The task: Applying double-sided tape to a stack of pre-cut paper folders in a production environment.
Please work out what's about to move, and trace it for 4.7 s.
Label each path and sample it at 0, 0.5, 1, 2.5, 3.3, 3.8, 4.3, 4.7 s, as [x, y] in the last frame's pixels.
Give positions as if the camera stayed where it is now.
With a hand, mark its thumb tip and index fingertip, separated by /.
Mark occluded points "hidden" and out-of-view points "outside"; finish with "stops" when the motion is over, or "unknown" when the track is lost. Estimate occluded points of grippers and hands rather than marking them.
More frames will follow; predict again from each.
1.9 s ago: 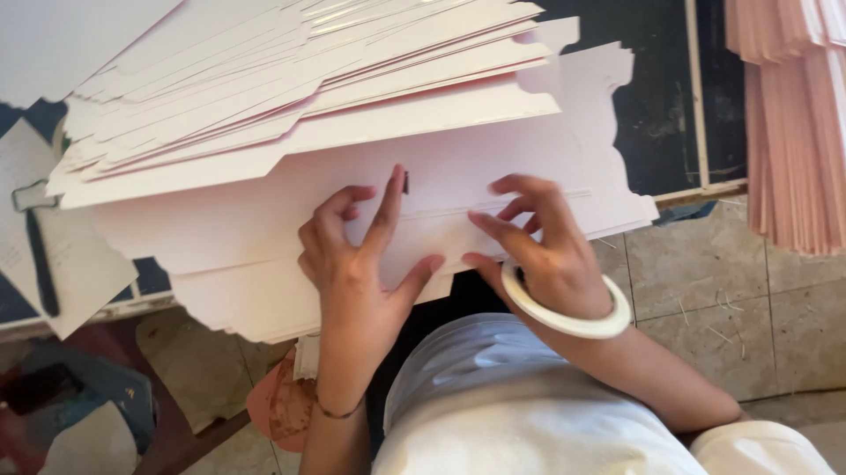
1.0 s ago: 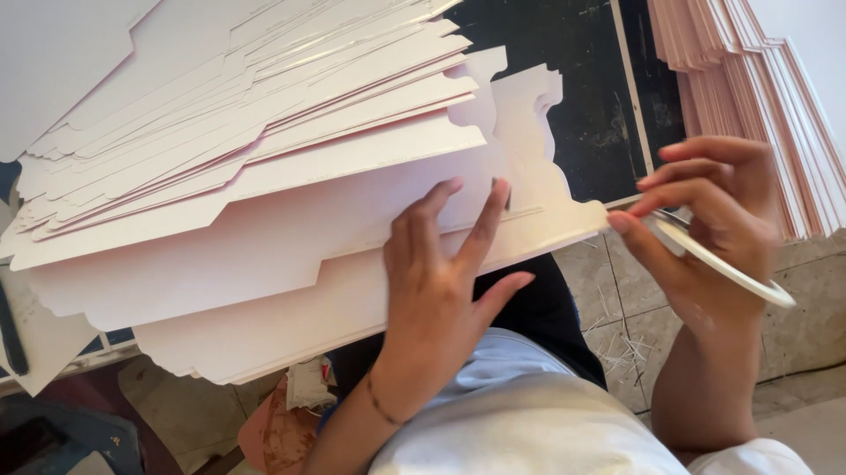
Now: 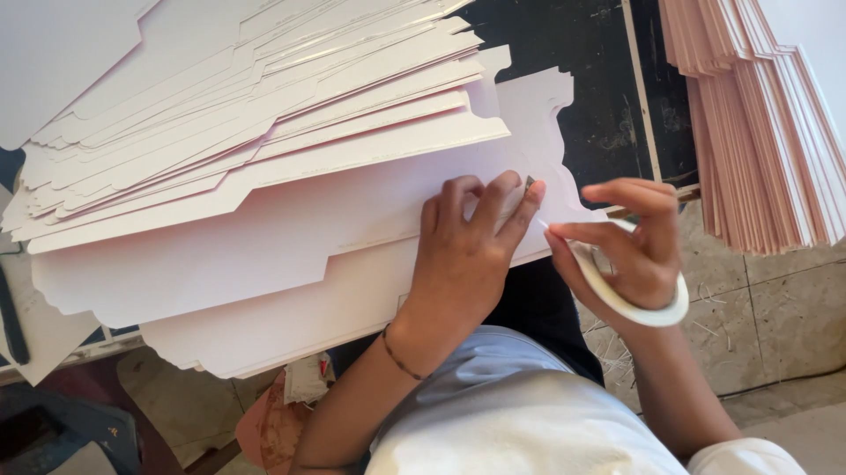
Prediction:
white double-sided tape roll: [632, 277] [512, 307] [570, 296] [645, 229] [633, 258] [628, 273] [643, 293] [498, 303]
small cutting blade: [529, 183] [372, 217] [371, 217] [349, 157] [512, 188] [520, 178] [519, 180] [318, 188]
pale pink die-cut paper folder: [304, 231] [303, 220] [303, 220] [285, 180] [269, 162] stops
pale pink die-cut paper folder: [364, 290] [364, 290] [364, 290] [316, 237] [303, 229] [299, 223] [299, 226] [300, 217]
left hand: [499, 219]/[538, 187] [388, 277]/[365, 209] [400, 280]/[364, 209] [324, 217]/[354, 161] [486, 217]/[522, 190] [483, 212]/[529, 182] [491, 217]/[530, 183] [348, 251]/[312, 182]
right hand: [553, 227]/[557, 231] [421, 298]/[416, 291] [475, 269]/[486, 266] [558, 188]/[566, 188] [560, 195]/[563, 201] [562, 203]/[568, 204] [567, 228]/[579, 224] [405, 310]/[396, 281]

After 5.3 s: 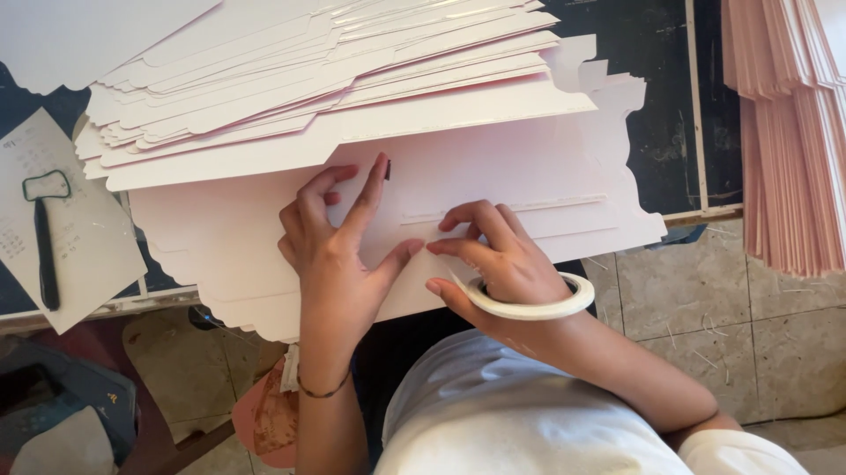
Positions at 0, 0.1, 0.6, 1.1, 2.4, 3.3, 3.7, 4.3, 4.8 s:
white double-sided tape roll: [529, 293] [543, 302] [717, 265] [722, 270] [686, 275] [579, 282] [525, 272] [603, 274] [699, 259]
small cutting blade: [387, 169] [390, 167] [393, 173] [569, 171] [581, 177] [397, 158] hidden hidden hidden
pale pink die-cut paper folder: [377, 187] [377, 187] [377, 187] [382, 193] [381, 147] stops
pale pink die-cut paper folder: [397, 244] [397, 244] [397, 244] [410, 245] [389, 204] [385, 198] stops
left hand: [420, 241]/[382, 160] [424, 239]/[384, 159] [413, 243]/[394, 168] [571, 255]/[573, 161] [557, 212]/[590, 179] [412, 211]/[388, 158] [392, 224]/[368, 175] [409, 227]/[370, 165] [403, 229]/[368, 164]
right hand: [430, 283]/[433, 249] [450, 266]/[455, 218] [617, 217]/[642, 217] [625, 206]/[656, 217] [617, 212]/[625, 212] [481, 255]/[472, 239] [429, 258]/[423, 243] [513, 223]/[523, 230] [605, 214]/[626, 215]

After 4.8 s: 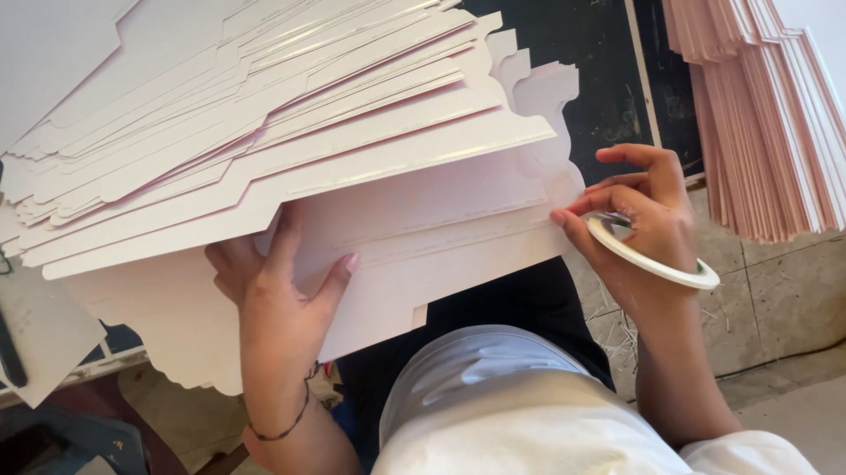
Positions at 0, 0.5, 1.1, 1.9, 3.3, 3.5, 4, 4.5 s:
white double-sided tape roll: [652, 251] [690, 270] [682, 233] [653, 282] [449, 271] [535, 260] [649, 226] [643, 229]
small cutting blade: hidden [537, 175] [387, 97] [528, 164] [260, 162] [259, 161] [260, 167] [351, 216]
pale pink die-cut paper folder: [297, 185] [297, 185] [285, 150] hidden hidden hidden hidden hidden
pale pink die-cut paper folder: [317, 235] [319, 245] [298, 214] [294, 197] [277, 153] [277, 153] [277, 153] hidden
left hand: [349, 257]/[299, 197] [552, 250]/[542, 175] [347, 169]/[397, 119] [512, 204]/[540, 167] [343, 233]/[243, 161] [342, 236]/[245, 159] [334, 241]/[250, 157] [323, 271]/[340, 203]
right hand: [553, 213]/[574, 211] [583, 214]/[605, 205] [567, 183]/[576, 169] [552, 232]/[566, 232] [355, 237]/[360, 237] [433, 217]/[449, 216] [546, 183]/[572, 182] [548, 184]/[570, 181]

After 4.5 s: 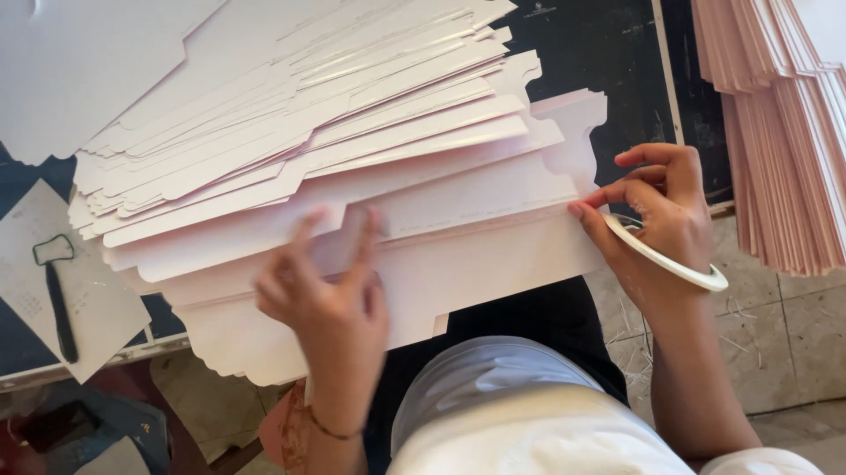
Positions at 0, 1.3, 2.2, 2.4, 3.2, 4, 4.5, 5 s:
white double-sided tape roll: [665, 252] [548, 339] [738, 293] [740, 291] [696, 282] [552, 335] [601, 328] [739, 292]
small cutting blade: [381, 223] [393, 230] [436, 223] [511, 215] [544, 223] [402, 245] [405, 240] [483, 224]
pale pink die-cut paper folder: [403, 284] [403, 284] [403, 284] [403, 284] [362, 246] stops
left hand: [350, 273]/[372, 211] [426, 295]/[387, 227] [466, 297]/[439, 220] [540, 291]/[515, 208] [523, 265]/[554, 225] [418, 300]/[400, 240] [437, 302]/[402, 235] [495, 291]/[483, 219]
right hand: [572, 203]/[594, 201] [453, 313]/[457, 311] [630, 249]/[656, 251] [629, 246]/[657, 248] [610, 229]/[613, 229] [453, 314]/[457, 312] [507, 292]/[525, 288] [630, 245]/[659, 242]

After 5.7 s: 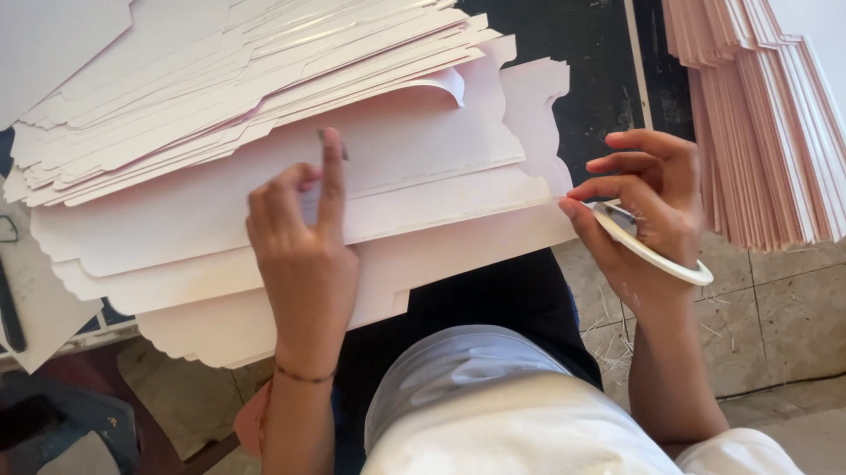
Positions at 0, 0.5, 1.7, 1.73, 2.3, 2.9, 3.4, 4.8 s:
white double-sided tape roll: [650, 243] [638, 262] [643, 256] [643, 258] [577, 304] [503, 311] [704, 268] [651, 263]
small cutting blade: [333, 142] [510, 186] [515, 191] [519, 190] [443, 202] [363, 215] [367, 215] hidden
pale pink die-cut paper folder: [304, 231] [319, 236] [321, 233] [322, 233] [310, 234] [290, 172] stops
pale pink die-cut paper folder: [364, 277] [364, 277] [364, 277] [364, 277] [364, 277] [364, 277] [364, 277] [313, 233]
left hand: [295, 220]/[330, 141] [493, 221]/[521, 188] [492, 231]/[527, 194] [497, 229]/[531, 193] [403, 240]/[433, 175] [398, 276]/[353, 210] [395, 276]/[361, 210] [518, 236]/[546, 198]
right hand: [564, 196]/[577, 195] [560, 205]/[564, 208] [564, 201]/[568, 202] [563, 202]/[567, 203] [483, 268]/[482, 257] [409, 283]/[415, 285] [599, 219]/[623, 214] [573, 208]/[578, 210]

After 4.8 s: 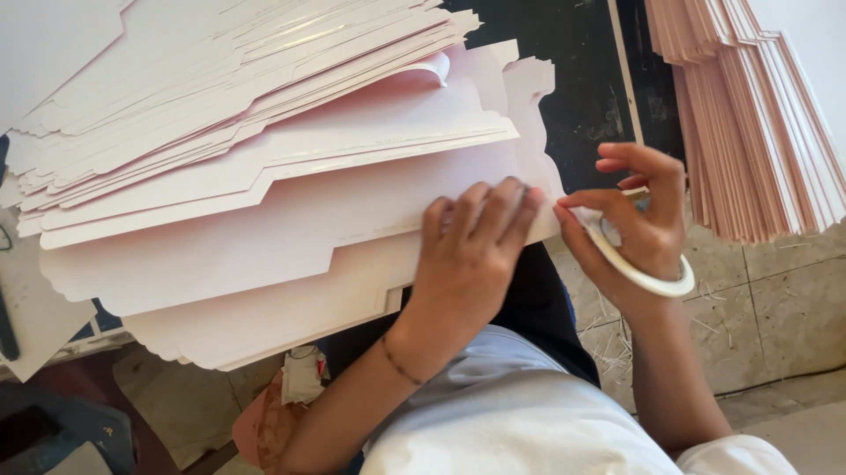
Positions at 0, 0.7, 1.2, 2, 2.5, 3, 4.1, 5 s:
white double-sided tape roll: [638, 253] [486, 301] [520, 297] [713, 272] [639, 230] [625, 282] [668, 264] [653, 242]
small cutting blade: hidden [351, 211] [348, 209] [463, 197] [494, 188] [524, 179] [355, 215] [352, 164]
pale pink die-cut paper folder: [304, 231] [302, 212] [302, 212] [297, 228] [280, 203] [283, 182] [283, 182] hidden
pale pink die-cut paper folder: [350, 284] [350, 284] [350, 284] [350, 284] [292, 254] [294, 235] [294, 224] [284, 202]
pale pink die-cut paper folder: hidden hidden hidden hidden [346, 275] [346, 275] [346, 275] [316, 247]
left hand: [508, 230]/[534, 192] [369, 270]/[344, 204] [380, 272]/[343, 204] [498, 271]/[464, 189] [374, 203]/[415, 165] [508, 212]/[533, 181] [386, 280]/[351, 208] [294, 221]/[341, 154]
right hand: [561, 201]/[566, 204] [393, 285]/[395, 284] [429, 277]/[441, 257] [599, 224]/[632, 212] [556, 186]/[562, 188] [551, 224]/[558, 227] [570, 230]/[596, 218] [557, 200]/[581, 191]

